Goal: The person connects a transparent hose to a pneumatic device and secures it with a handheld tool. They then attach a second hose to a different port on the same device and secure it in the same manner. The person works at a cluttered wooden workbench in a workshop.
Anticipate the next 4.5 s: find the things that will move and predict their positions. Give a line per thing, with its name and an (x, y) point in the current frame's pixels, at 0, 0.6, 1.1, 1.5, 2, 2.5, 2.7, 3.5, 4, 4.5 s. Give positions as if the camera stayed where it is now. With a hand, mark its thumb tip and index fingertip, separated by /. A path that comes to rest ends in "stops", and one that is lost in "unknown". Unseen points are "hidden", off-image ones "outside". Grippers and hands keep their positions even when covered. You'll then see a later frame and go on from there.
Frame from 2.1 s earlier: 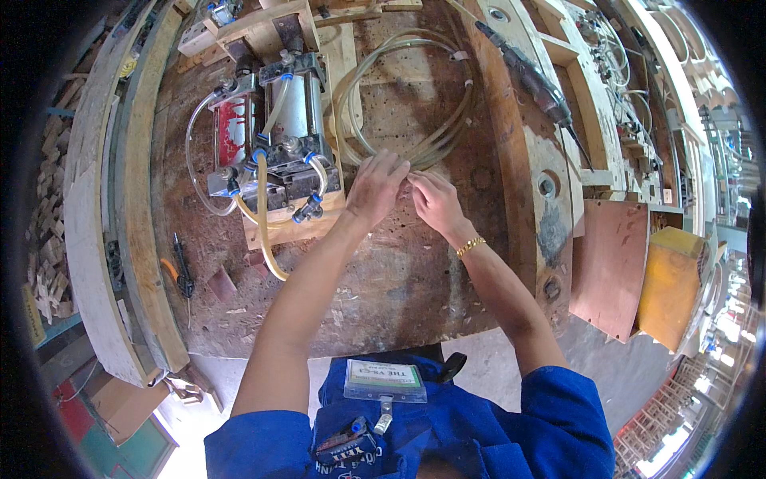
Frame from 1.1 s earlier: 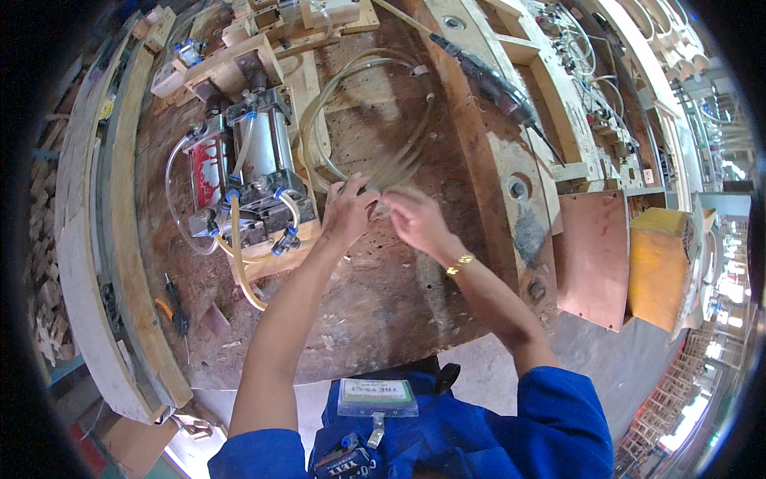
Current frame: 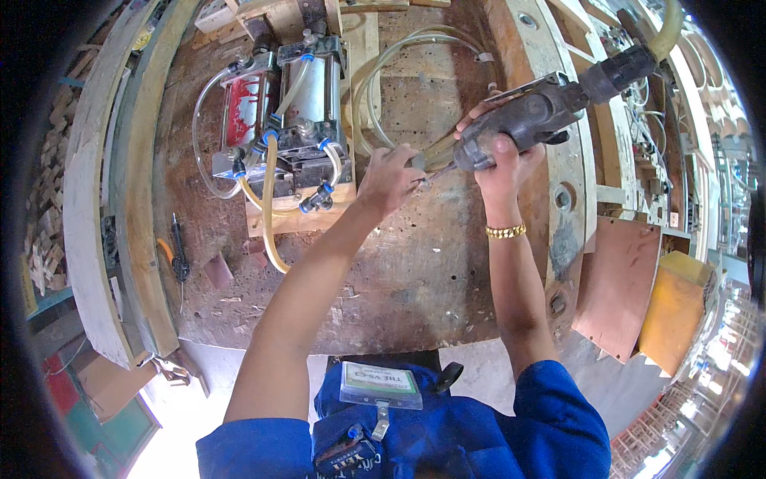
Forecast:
gray pneumatic screwdriver: (533, 116) (521, 120) (512, 131) (500, 133) (519, 125) (507, 136) (512, 142) (498, 143) stops
left hand: (416, 187)/(422, 177) (420, 186)/(422, 175) (424, 187)/(422, 174) (425, 185)/(421, 177) (412, 186)/(425, 168) (409, 181)/(419, 161) stops
right hand: (494, 131)/(494, 97) (474, 136)/(484, 102) (449, 152)/(470, 113) (438, 169)/(443, 115) (461, 146)/(478, 99) (438, 155)/(460, 109) (441, 160)/(466, 111) (433, 162)/(459, 118) (434, 159)/(461, 120) (432, 160)/(454, 120)

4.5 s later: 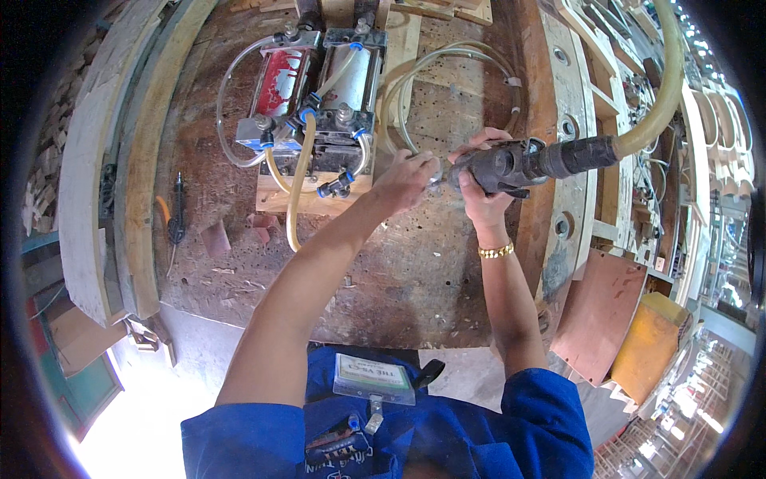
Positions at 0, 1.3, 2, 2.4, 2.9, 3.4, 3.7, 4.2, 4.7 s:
gray pneumatic screwdriver: (512, 165) (491, 147) (497, 140) (504, 150) (510, 159) (510, 159) (513, 157) (509, 156) (557, 141)
right hand: (455, 170)/(483, 137) (492, 175)/(466, 125) (445, 157)/(465, 125) (446, 164)/(471, 131) (453, 167)/(482, 131) (454, 167)/(480, 137) (456, 165)/(484, 136) (454, 167)/(479, 133) (529, 145)/(536, 128)

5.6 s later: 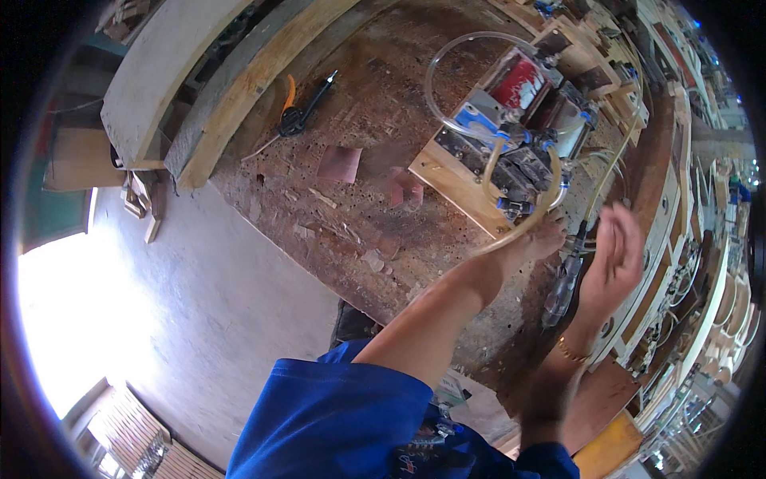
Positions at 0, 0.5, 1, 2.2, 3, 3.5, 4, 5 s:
coiled translucent hose: (604, 204) (596, 196) (587, 189) (583, 193) stops
left hand: (549, 242)/(555, 237) (558, 257)/(565, 248) (544, 245)/(560, 231) (527, 243)/(551, 238) (537, 242)/(552, 234) (534, 240)/(550, 235) (536, 239)/(553, 234) (534, 237)/(539, 230)
right hand: (600, 228)/(613, 212) (390, 262)/(392, 262) (622, 228)/(628, 212) (561, 237)/(565, 235) (556, 235)/(558, 230) (555, 235)/(553, 230) (570, 223)/(567, 214) (554, 233)/(549, 221)

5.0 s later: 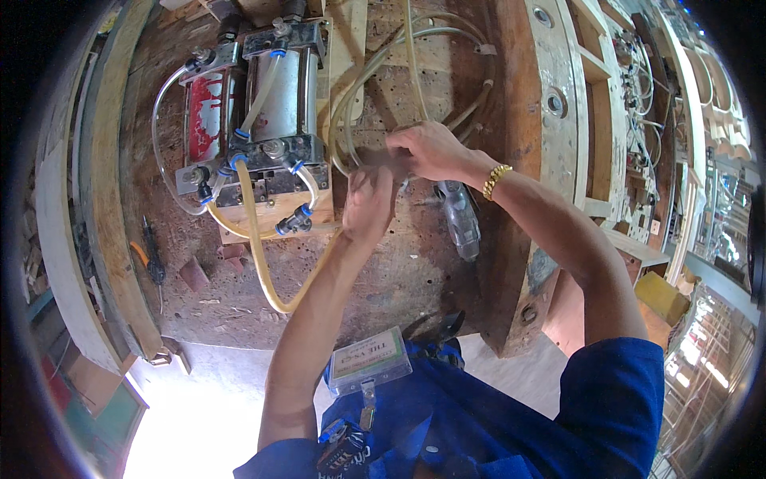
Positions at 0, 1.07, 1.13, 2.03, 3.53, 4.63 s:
left hand: (389, 182)/(388, 172) (397, 164)/(389, 152) (391, 162)/(387, 152) (390, 159)/(386, 157) (391, 156)/(390, 152) (395, 169)/(387, 142)

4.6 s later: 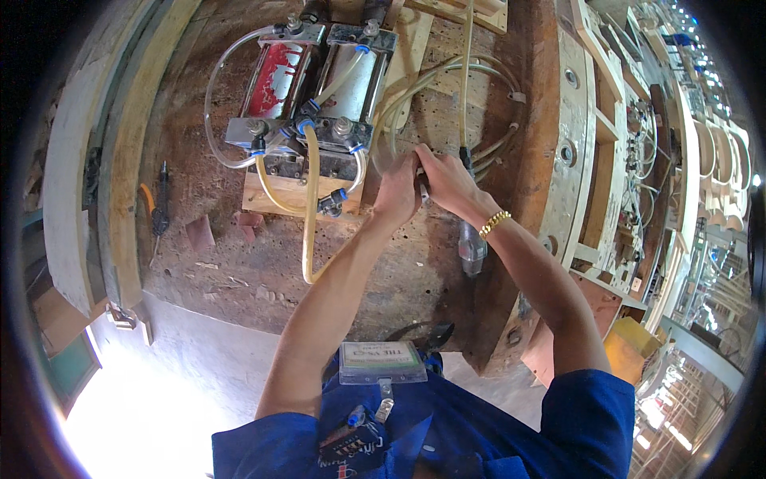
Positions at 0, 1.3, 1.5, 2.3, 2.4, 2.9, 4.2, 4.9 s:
gray pneumatic screwdriver: (472, 237) (468, 202) (481, 228) (456, 228) (456, 221) (546, 125) (508, 152) (499, 153)
right hand: (426, 173)/(421, 155) (452, 225)/(481, 208) (466, 220)/(471, 207) (463, 215)/(433, 208) (453, 220)/(438, 206) (488, 131)/(522, 88) (443, 169)/(474, 113) (438, 171)/(465, 120)

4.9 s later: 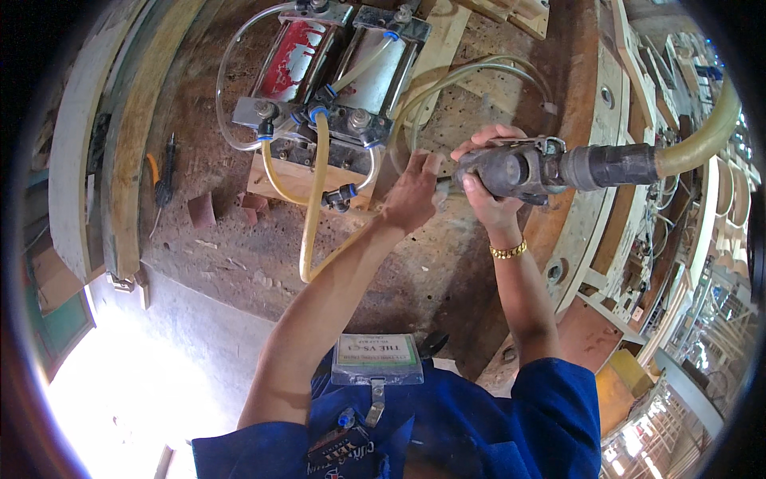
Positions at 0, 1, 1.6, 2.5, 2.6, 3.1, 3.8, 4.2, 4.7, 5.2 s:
gray pneumatic screwdriver: (527, 169) (560, 96) (449, 228) (435, 256) (435, 256) (435, 256) (446, 238) (448, 261) stops
left hand: (439, 190)/(440, 157) (418, 273)/(428, 253) (318, 250)/(298, 231) (480, 117)/(449, 75) (483, 114)/(451, 74) (422, 214)/(422, 180) (316, 278)/(315, 256) (328, 86)/(334, 75) (340, 76)/(336, 76) (350, 99)/(345, 104)
right hand: (458, 177)/(495, 128) (528, 104)/(546, 84) (437, 261)/(472, 231) (480, 153)/(497, 136) (480, 153)/(498, 136) (437, 209)/(459, 189) (435, 261)/(473, 236) (357, 163)/(391, 126) (346, 166)/(338, 146) (361, 90)/(352, 78)

